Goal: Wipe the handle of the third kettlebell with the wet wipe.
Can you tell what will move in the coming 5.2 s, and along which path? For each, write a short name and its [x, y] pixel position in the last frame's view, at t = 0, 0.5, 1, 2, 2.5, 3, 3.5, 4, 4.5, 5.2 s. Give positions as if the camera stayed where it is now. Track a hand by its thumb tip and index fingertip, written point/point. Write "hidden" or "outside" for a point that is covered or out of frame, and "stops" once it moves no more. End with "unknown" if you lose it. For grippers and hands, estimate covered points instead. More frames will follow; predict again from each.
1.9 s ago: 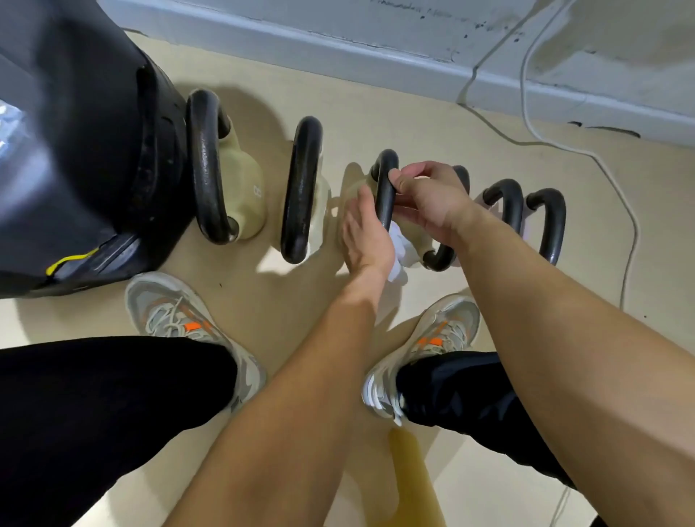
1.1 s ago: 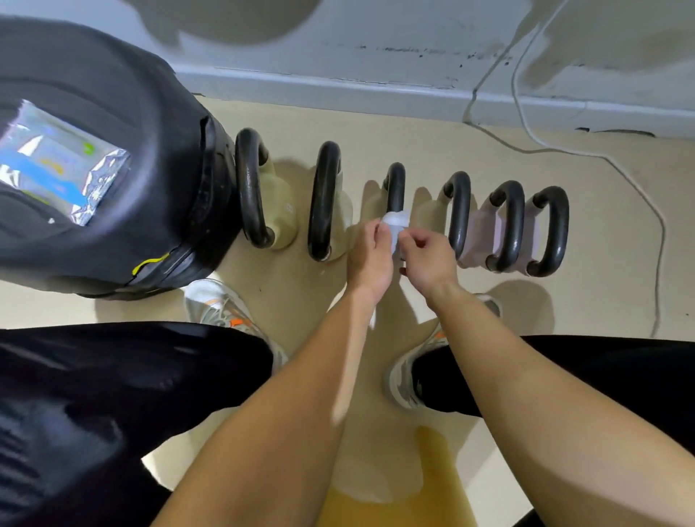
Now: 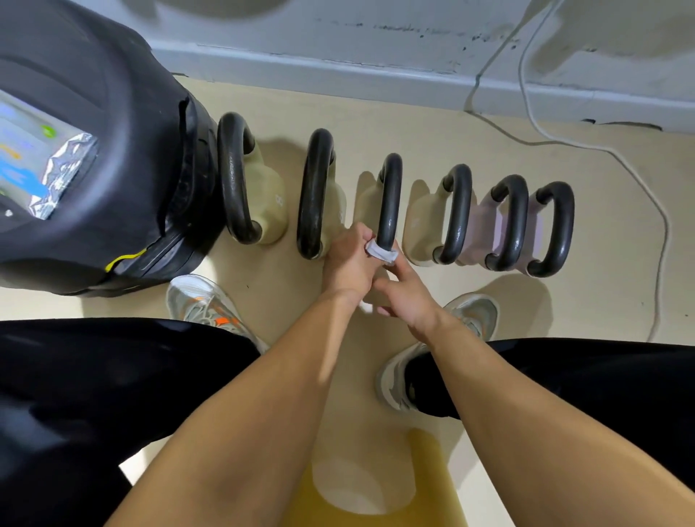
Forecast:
white wet wipe: [381, 251] [391, 221] [398, 212] [394, 202] [388, 207] [388, 196] [391, 155] [381, 187] [382, 204] [394, 187]
left hand: [388, 252]/[371, 247] [391, 234]/[367, 207] [373, 202]/[368, 199] [376, 208]/[401, 196] [377, 196]/[380, 190] [363, 205]/[376, 203] [390, 221]/[381, 220] [393, 225]/[380, 233] [389, 223]/[379, 207] [393, 191]/[393, 190]
right hand: [373, 283]/[375, 237] [389, 253]/[384, 232] [424, 217]/[428, 209] [404, 200]/[402, 196] [407, 211]/[401, 199] [376, 198]/[358, 213] [378, 158]/[371, 168] [381, 157]/[370, 187] [383, 183]/[374, 208] [403, 206]/[386, 183]

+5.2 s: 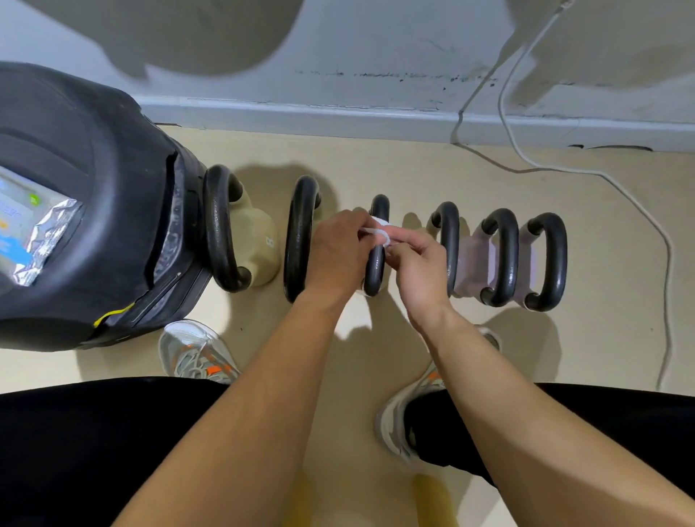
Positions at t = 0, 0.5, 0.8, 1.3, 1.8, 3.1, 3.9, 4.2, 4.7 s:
white wet wipe: [379, 231] [384, 185] [373, 191] [378, 207] [378, 223] [379, 211] [379, 194] [358, 199] [374, 260]
left hand: [379, 235]/[379, 234] [381, 184]/[377, 190] [374, 193]/[380, 196] [382, 209]/[385, 206] [368, 214]/[364, 209] [375, 202]/[372, 197] [367, 185]/[371, 187] [363, 198]/[369, 193] [358, 260]/[367, 260]
right hand: [389, 250]/[371, 229] [372, 245]/[380, 224] [375, 247]/[382, 226] [386, 205]/[382, 203] [387, 233]/[389, 228] [390, 218]/[387, 212] [387, 195]/[384, 190] [392, 217]/[382, 204] [393, 269]/[383, 257]

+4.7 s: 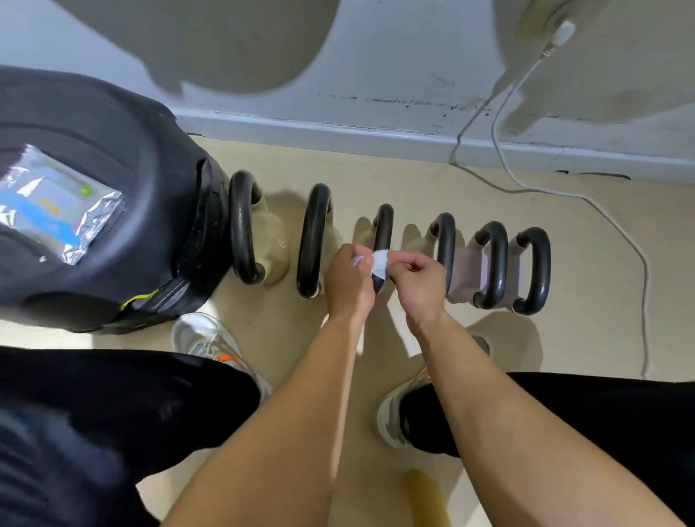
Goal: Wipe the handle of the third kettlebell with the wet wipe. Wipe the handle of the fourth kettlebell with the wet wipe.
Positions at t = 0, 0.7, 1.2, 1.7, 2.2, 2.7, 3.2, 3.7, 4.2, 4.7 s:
white wet wipe: [378, 262] [407, 291] [454, 275] [474, 248] [464, 241] [465, 247] [440, 254] [432, 245] [430, 248] [429, 262]
left hand: [363, 261]/[372, 261] [403, 272]/[400, 278] [442, 261]/[439, 254] [461, 242]/[459, 243] [438, 238]/[444, 230] [440, 228]/[445, 212] [425, 243]/[425, 228] [434, 302]/[424, 285] [451, 301]/[437, 292] [446, 303]/[431, 297]
right hand: [394, 271]/[386, 259] [443, 305]/[447, 262] [482, 284]/[479, 252] [475, 248]/[481, 232] [487, 249]/[485, 226] [496, 258]/[500, 236] [437, 250]/[436, 257] [429, 218]/[438, 232] [431, 223]/[436, 237] [428, 242]/[429, 256]

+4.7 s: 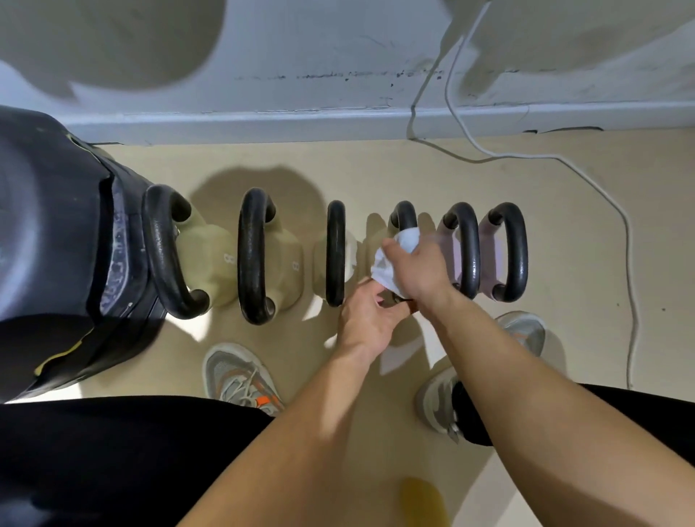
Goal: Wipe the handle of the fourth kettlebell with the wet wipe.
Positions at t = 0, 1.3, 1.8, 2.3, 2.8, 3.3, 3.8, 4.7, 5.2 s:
white wet wipe: [392, 261] [409, 252] [422, 240] [426, 229] [422, 251] [407, 274] [409, 296] [400, 302] [404, 305]
left hand: [418, 303]/[401, 298] [396, 264]/[385, 246] [423, 232]/[412, 247] [423, 212]/[421, 222] [426, 243]/[425, 255] [415, 278]/[399, 285] [401, 294]/[387, 287] [395, 310]/[391, 299] [391, 313]/[385, 296]
right hand: [388, 238]/[391, 254] [420, 246]/[395, 253] [425, 271]/[414, 273] [418, 274]/[412, 272] [429, 287]/[415, 284] [401, 209]/[408, 238] [404, 208]/[407, 233] [400, 305]/[401, 292] [415, 308]/[415, 299]

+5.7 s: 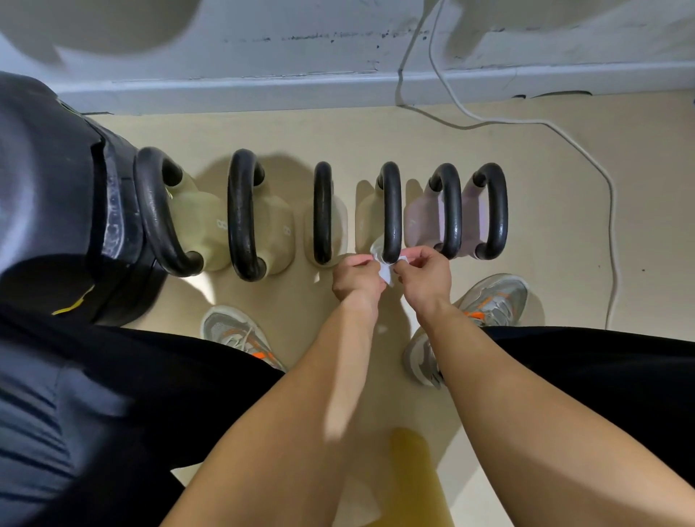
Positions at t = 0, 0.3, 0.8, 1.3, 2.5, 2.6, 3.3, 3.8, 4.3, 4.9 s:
white wet wipe: [386, 266] [388, 267] [390, 266] [388, 258] [390, 232] [389, 223] [406, 208] [404, 206] [395, 212] [395, 208]
left hand: [371, 265]/[374, 256] [375, 251]/[374, 255] [369, 246]/[367, 253] [369, 245]/[376, 245] [374, 214]/[381, 215] [373, 211]/[380, 206] [356, 195]/[366, 202] [361, 192]/[374, 192] [374, 210]/[371, 218] [377, 221]/[388, 210]
right hand: [399, 266]/[398, 258] [397, 270]/[398, 261] [401, 261]/[396, 260] [407, 260]/[401, 254] [417, 227]/[408, 222] [418, 222]/[408, 218] [467, 182]/[469, 164] [463, 192]/[451, 185] [413, 247]/[391, 238] [413, 224]/[404, 202]

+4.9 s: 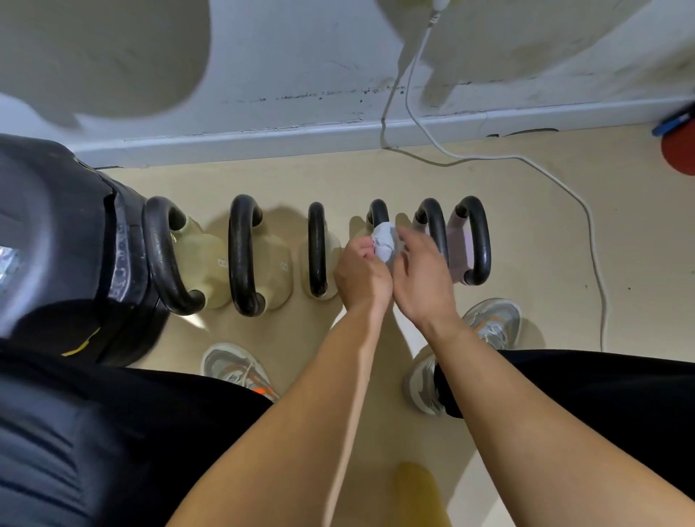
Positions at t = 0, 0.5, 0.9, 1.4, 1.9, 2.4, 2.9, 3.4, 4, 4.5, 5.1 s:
white wet wipe: [383, 241] [377, 237] [368, 236] [368, 238] [371, 258] [370, 260] [368, 236] [380, 224] [370, 196] [376, 198] [383, 208]
left hand: [367, 253]/[377, 243] [358, 254]/[359, 244] [375, 273]/[374, 271] [381, 277]/[377, 276] [383, 279]/[375, 278] [383, 282]/[371, 285] [385, 281]/[383, 283] [384, 242]/[395, 238] [375, 206]/[381, 195] [375, 183]/[389, 196] [369, 167]/[397, 196]
right hand: [400, 254]/[391, 235] [360, 227]/[366, 247] [352, 206]/[368, 229] [362, 219]/[370, 234] [361, 242]/[367, 255] [364, 245]/[369, 267] [359, 219]/[379, 231] [376, 233]/[365, 242] [374, 186]/[357, 203] [402, 175]/[369, 187] [422, 198]/[372, 219]

